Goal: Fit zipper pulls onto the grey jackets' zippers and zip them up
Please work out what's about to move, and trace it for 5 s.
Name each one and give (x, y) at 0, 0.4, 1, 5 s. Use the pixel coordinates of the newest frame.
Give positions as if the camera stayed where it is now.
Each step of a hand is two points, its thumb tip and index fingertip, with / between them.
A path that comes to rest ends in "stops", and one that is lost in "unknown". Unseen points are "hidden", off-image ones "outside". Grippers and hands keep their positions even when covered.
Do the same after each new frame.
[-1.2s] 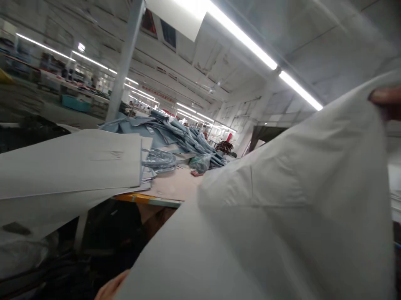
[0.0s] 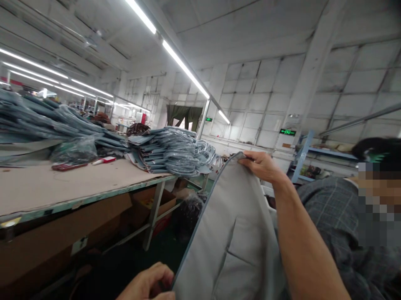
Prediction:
grey fabric piece with blue trim: (229, 238) (184, 233) (129, 262) (76, 289)
right hand: (240, 161)/(237, 165) (176, 175)/(176, 179) (106, 215)/(109, 219) (38, 269)/(63, 270)

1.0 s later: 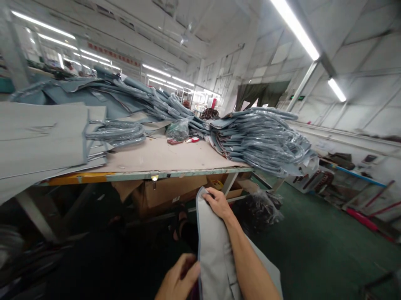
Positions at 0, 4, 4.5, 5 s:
grey fabric piece with blue trim: (221, 250) (185, 245) (206, 261) (213, 261)
right hand: (201, 192)/(201, 196) (166, 216)/(176, 222) (184, 214)/(190, 218) (191, 212)/(197, 217)

